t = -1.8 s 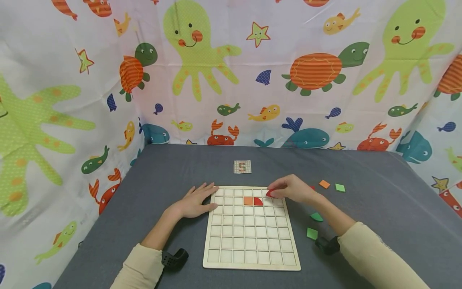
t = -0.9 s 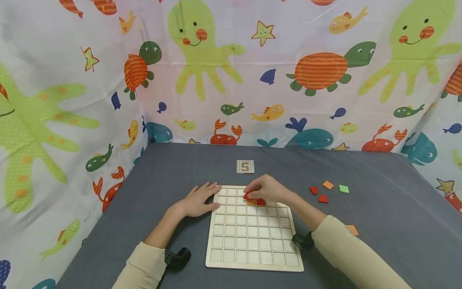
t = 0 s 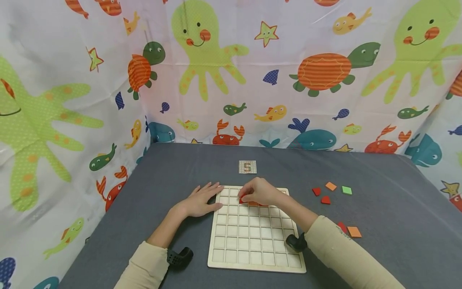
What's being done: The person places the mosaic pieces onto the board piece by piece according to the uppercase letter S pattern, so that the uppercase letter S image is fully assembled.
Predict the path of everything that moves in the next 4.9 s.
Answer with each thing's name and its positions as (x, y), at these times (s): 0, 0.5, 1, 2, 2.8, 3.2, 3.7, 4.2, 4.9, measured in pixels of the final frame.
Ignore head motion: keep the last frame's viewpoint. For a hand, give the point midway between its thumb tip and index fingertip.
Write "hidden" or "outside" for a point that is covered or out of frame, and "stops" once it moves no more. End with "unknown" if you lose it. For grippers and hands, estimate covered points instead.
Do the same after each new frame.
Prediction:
right hand: (242, 198) (242, 199) (242, 199) (260, 192) (270, 186) (287, 184) (304, 188) (315, 194) (318, 208)

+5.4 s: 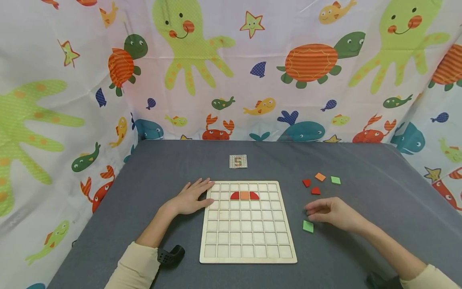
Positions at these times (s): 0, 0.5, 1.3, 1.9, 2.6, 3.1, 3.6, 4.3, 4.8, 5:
light green square tile: (308, 226) (307, 225) (309, 226) (307, 215) (285, 208) (269, 205) (255, 203) (240, 204) (237, 204) (236, 204)
right hand: (307, 213) (304, 222) (304, 225) (303, 213) (284, 204) (270, 203) (256, 200) (241, 201) stops

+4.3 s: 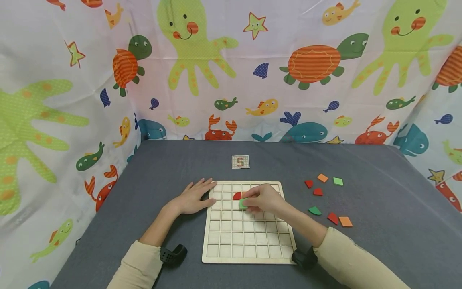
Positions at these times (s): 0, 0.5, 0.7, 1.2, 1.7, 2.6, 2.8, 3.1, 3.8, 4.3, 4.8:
right hand: (244, 201) (240, 201) (240, 201) (240, 204) (240, 204) (260, 185) (267, 180) (279, 175) (304, 172) (316, 174) (322, 176)

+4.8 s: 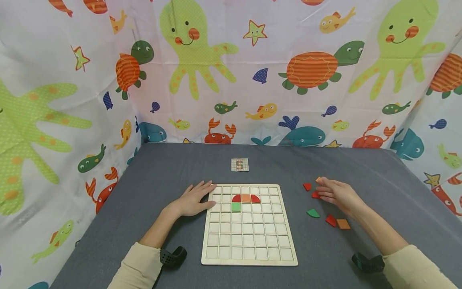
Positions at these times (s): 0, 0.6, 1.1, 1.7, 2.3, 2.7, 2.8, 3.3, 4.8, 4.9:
red quarter-circle tile: (315, 195) (315, 195) (314, 195) (313, 192) (313, 193) (313, 190) (313, 189) (305, 189) (269, 204) (267, 205)
right hand: (320, 179) (316, 188) (314, 190) (311, 192) (311, 194) (311, 193) (311, 192) (302, 191) (270, 204) (268, 205)

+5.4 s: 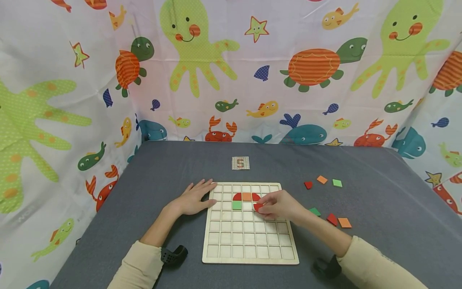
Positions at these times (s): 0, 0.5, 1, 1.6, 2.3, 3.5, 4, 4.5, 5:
red quarter-circle tile: (258, 207) (250, 211) (243, 212) (239, 214) stops
right hand: (260, 208) (251, 210) (245, 212) (241, 213) (240, 214) (264, 188) (290, 179) (318, 181) (337, 190)

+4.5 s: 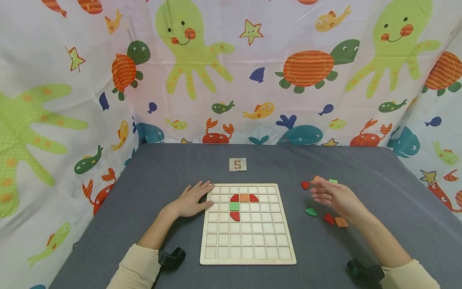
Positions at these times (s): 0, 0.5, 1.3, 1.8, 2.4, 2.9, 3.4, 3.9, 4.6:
orange square tile: (341, 222) (341, 222) (341, 222) (341, 222) (342, 221) (336, 215) (312, 200) (289, 196) (266, 202)
right hand: (314, 181) (333, 190) (340, 205) (339, 216) (337, 219) (334, 213) (310, 200) (288, 196) (266, 199)

